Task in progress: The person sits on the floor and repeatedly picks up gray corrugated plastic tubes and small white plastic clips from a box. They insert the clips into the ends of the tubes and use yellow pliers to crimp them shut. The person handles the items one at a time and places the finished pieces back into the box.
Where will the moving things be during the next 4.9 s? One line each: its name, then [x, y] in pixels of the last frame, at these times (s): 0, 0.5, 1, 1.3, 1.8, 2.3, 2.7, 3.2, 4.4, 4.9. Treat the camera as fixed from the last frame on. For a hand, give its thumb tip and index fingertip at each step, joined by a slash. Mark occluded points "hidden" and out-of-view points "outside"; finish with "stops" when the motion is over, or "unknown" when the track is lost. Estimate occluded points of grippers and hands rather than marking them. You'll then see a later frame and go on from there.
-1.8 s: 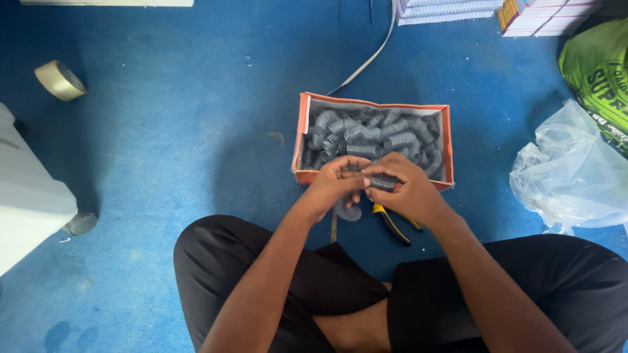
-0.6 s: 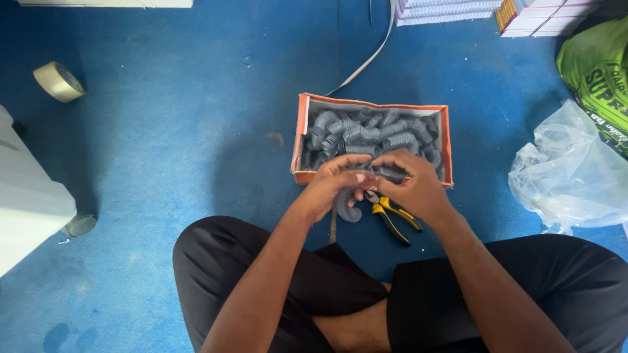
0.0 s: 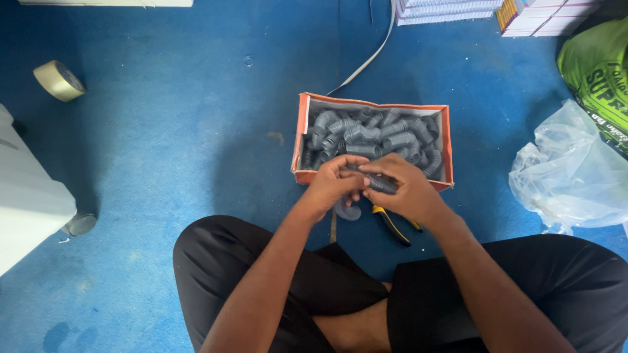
short gray coiled tube: [382, 182] [387, 179] [392, 175] [386, 179] [382, 183] [390, 177] [392, 174] [386, 180] [390, 177] [391, 176]
right hand: [368, 197]/[362, 170] [373, 188]/[371, 170] [375, 183]/[376, 166] [373, 189]/[370, 166] [369, 192]/[364, 171] [373, 185]/[373, 167] [374, 180]/[375, 165] [371, 193]/[370, 171] [372, 186]/[371, 165] [374, 183]/[375, 165]

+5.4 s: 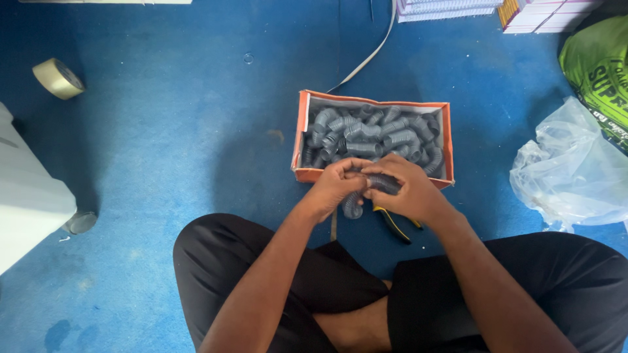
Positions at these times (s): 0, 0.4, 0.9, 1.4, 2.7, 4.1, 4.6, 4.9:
long gray coiled tube: [352, 194] [353, 194] [349, 193] [348, 191] [342, 183] [324, 173] stops
short gray coiled tube: [384, 183] [386, 181] [392, 174] [390, 174] [376, 161] [346, 133] [354, 135] [355, 140]
yellow and black pliers: [389, 214] [389, 214] [389, 214] [389, 214] [389, 214] [364, 194] [370, 183] [368, 185]
left hand: [369, 183]/[374, 168] [373, 181]/[376, 168] [371, 175]/[375, 172] [368, 172]/[372, 170] [353, 161]/[356, 157] [324, 145]/[327, 140] [332, 148]/[336, 143] [334, 150]/[337, 145]
right hand: [368, 198]/[366, 174] [369, 191]/[368, 175] [374, 181]/[377, 163] [375, 183]/[376, 164] [383, 168]/[389, 163] [371, 201]/[380, 208] [377, 184]/[362, 188] [373, 187]/[361, 193]

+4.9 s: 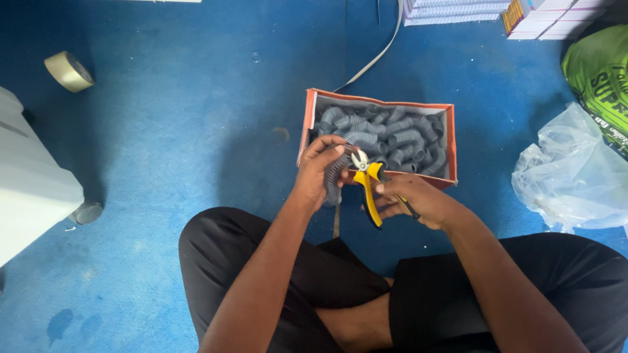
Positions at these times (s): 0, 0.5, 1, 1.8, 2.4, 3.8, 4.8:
yellow and black pliers: [374, 182] [377, 180] [376, 183] [378, 183] [378, 181] [380, 190] [376, 211]
left hand: [340, 149]/[343, 143] [341, 149]/[346, 144] [340, 148]/[344, 144] [345, 151]/[348, 147] [343, 148]/[346, 147] [332, 136]/[336, 135] [330, 139]/[327, 136]
right hand: [378, 185]/[366, 191] [379, 182]/[389, 197] [379, 186]/[373, 198] [381, 183]/[379, 194] [375, 172]/[374, 191] [371, 185]/[372, 200] [376, 201]/[377, 201]

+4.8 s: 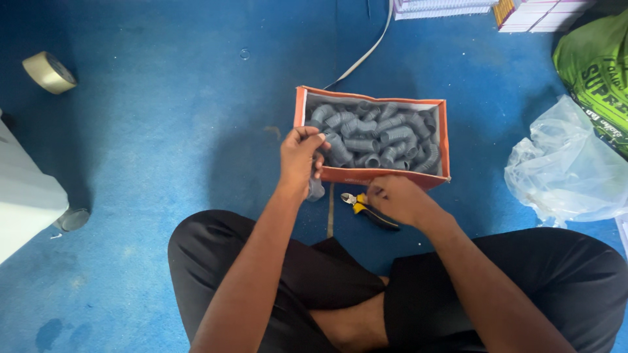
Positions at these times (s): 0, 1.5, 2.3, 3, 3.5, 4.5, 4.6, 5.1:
long gray coiled tube: [315, 172] hidden hidden hidden hidden hidden hidden [326, 178]
left hand: [321, 136]/[318, 133] [314, 145]/[313, 143] [317, 151]/[316, 142] [315, 152]/[315, 144] [315, 151]/[314, 144] [318, 149]/[315, 145] [320, 144]/[316, 143] [315, 131]/[338, 132]
right hand: [369, 197]/[370, 198] [330, 160]/[327, 131] [370, 143]/[398, 100] [374, 155]/[402, 118] [370, 145]/[400, 101] [347, 143]/[360, 111] [353, 137]/[362, 108] [372, 155]/[374, 131]

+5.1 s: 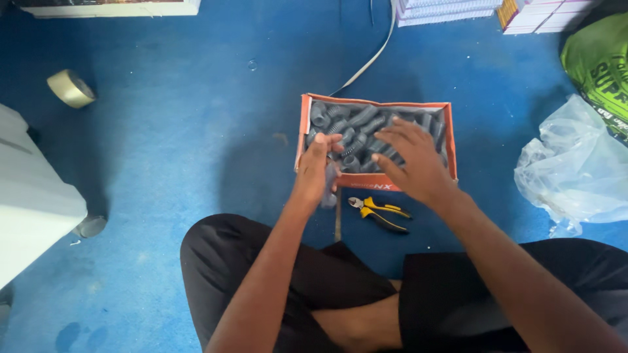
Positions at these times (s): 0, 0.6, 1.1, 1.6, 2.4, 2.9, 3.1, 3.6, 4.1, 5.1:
long gray coiled tube: [330, 182] [352, 187] [349, 182] [353, 168] [357, 164] stops
left hand: [319, 136]/[342, 137] [350, 148]/[350, 132] [362, 161]/[365, 167] [368, 174]/[365, 154] [362, 168]/[367, 159] [358, 171]/[366, 162] [364, 169]/[366, 164] stops
right hand: [376, 159]/[378, 135] [355, 177]/[352, 164] [373, 169]/[370, 160] [374, 172]/[371, 167] [389, 157]/[382, 158] [378, 168]/[374, 166] [378, 167]/[372, 165] [372, 175]/[368, 170] [386, 162]/[381, 160] [373, 175]/[369, 169]

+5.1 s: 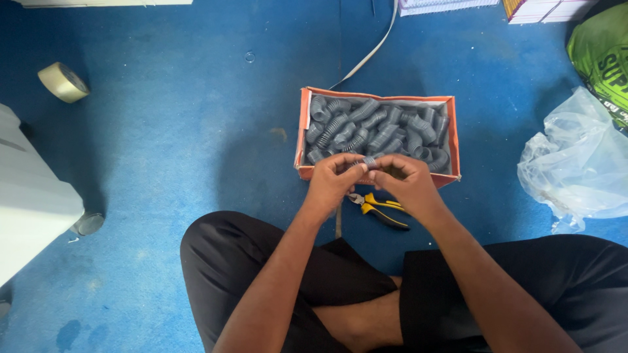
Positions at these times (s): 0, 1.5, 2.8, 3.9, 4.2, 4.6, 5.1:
long gray coiled tube: [361, 165] [361, 165] [356, 178] [359, 177] [360, 174] [354, 179] [360, 172]
left hand: [364, 167]/[367, 162] [361, 166]/[367, 166] [363, 172]/[371, 166] [370, 176]/[372, 170] [373, 179]/[375, 170] [363, 171]/[370, 163] [366, 174]/[369, 169]
right hand: [373, 175]/[369, 169] [382, 167]/[379, 160] [383, 176]/[382, 162] [373, 186]/[369, 169] [376, 180]/[377, 165] [386, 171]/[385, 156] [376, 184]/[371, 163]

